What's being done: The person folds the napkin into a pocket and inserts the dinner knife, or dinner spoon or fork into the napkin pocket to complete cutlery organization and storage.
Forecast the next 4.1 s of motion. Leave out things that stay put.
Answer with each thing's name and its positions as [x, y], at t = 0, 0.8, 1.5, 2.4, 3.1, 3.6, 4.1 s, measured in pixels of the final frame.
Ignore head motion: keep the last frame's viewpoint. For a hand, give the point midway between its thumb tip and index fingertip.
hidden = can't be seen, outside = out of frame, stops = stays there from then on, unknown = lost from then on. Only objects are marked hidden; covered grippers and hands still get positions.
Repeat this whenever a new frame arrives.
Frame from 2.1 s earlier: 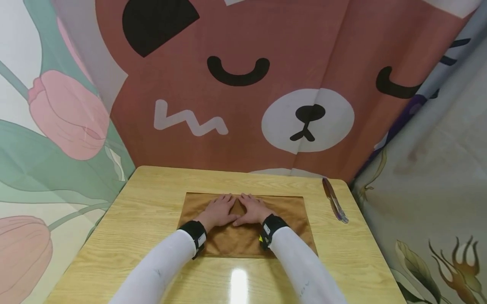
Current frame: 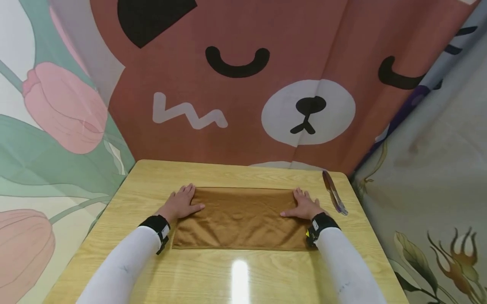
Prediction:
left hand: [200, 196] [209, 197] [278, 221] [305, 250] [304, 242] [308, 245] [306, 249]
right hand: [290, 201] [292, 197] [293, 196] [293, 196] [293, 196] [294, 196] [297, 193]

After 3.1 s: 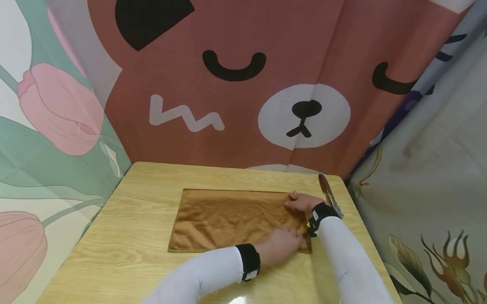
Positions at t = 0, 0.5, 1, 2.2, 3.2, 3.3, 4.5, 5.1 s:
left hand: [300, 244] [304, 247] [302, 251] [314, 252] [312, 263] [312, 263] [314, 266] [314, 268]
right hand: [289, 199] [290, 198] [294, 196] [299, 196] [305, 201] [305, 200] [304, 202] [304, 207]

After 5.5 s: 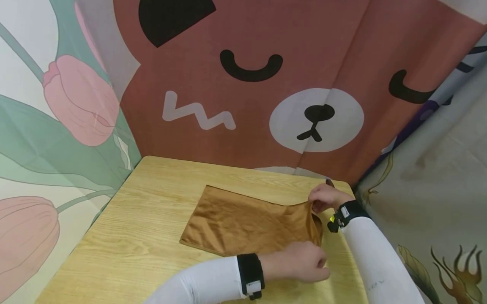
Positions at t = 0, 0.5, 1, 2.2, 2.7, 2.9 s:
brown cloth napkin: [256, 226] [266, 224] [275, 219] [273, 212] stops
left hand: [324, 272] [334, 257] [336, 241] [329, 230] stops
right hand: [311, 203] [313, 186] [316, 172] [306, 156] [303, 151] [298, 151]

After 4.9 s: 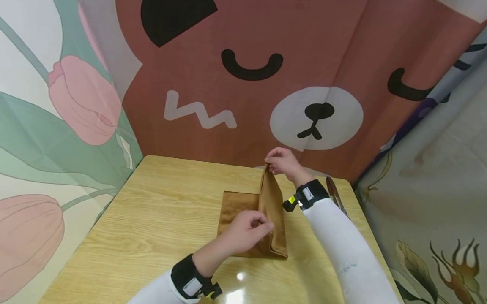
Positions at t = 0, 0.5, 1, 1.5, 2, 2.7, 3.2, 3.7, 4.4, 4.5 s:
brown cloth napkin: [263, 213] [260, 218] [257, 220] [253, 222] stops
left hand: [274, 230] [264, 233] [256, 235] [246, 238] [237, 241] [231, 245] [230, 245] [229, 245] [226, 249] [226, 249]
right hand: [268, 159] [257, 163] [251, 164] [244, 169] [237, 178] [229, 187] [229, 188] [229, 190] [241, 195] [246, 196]

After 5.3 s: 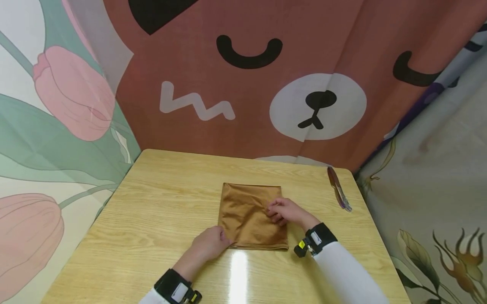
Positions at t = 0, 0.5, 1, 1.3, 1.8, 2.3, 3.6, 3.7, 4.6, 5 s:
left hand: [229, 243] [229, 244] [229, 244] [229, 244] [230, 244] [242, 233] [252, 207] [251, 207] unknown
right hand: [270, 209] [279, 219] [283, 231] [281, 238] [280, 240] [280, 239] [276, 241] [275, 241] [251, 208] [263, 205]

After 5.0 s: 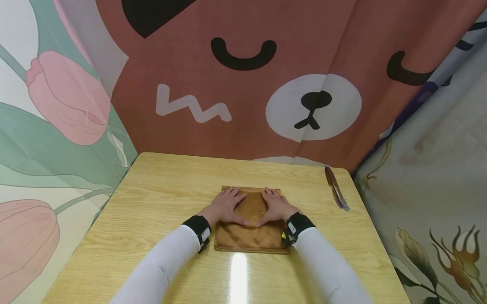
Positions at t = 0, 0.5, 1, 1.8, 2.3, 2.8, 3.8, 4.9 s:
brown cloth napkin: [250, 219] [250, 219] [250, 219] [250, 219] [250, 219] [250, 219] [255, 218] [261, 218]
right hand: [260, 206] [274, 212] [281, 226] unknown

